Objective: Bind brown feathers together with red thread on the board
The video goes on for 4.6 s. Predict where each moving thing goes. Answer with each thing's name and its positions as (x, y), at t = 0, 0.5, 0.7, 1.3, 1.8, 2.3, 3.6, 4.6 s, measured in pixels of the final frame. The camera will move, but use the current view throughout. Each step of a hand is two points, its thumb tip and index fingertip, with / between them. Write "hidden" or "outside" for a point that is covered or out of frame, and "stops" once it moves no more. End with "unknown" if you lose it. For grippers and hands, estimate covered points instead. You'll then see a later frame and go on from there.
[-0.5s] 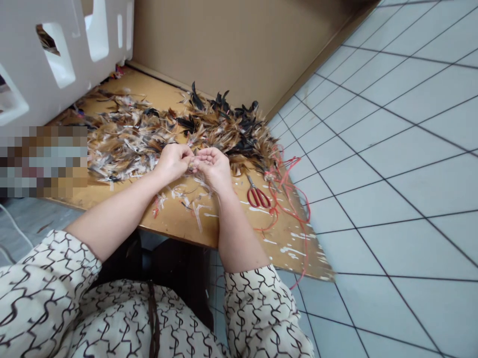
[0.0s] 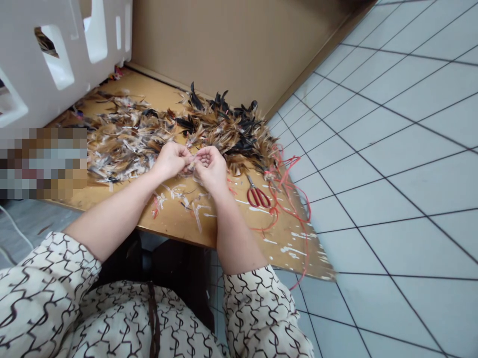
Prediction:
right hand: (193, 160)/(197, 155) (190, 162)/(190, 160) (190, 161)/(190, 161) (193, 160)/(192, 160) (195, 160)/(187, 158) (195, 159)/(186, 155) (192, 156)/(195, 158) (194, 157)/(196, 154)

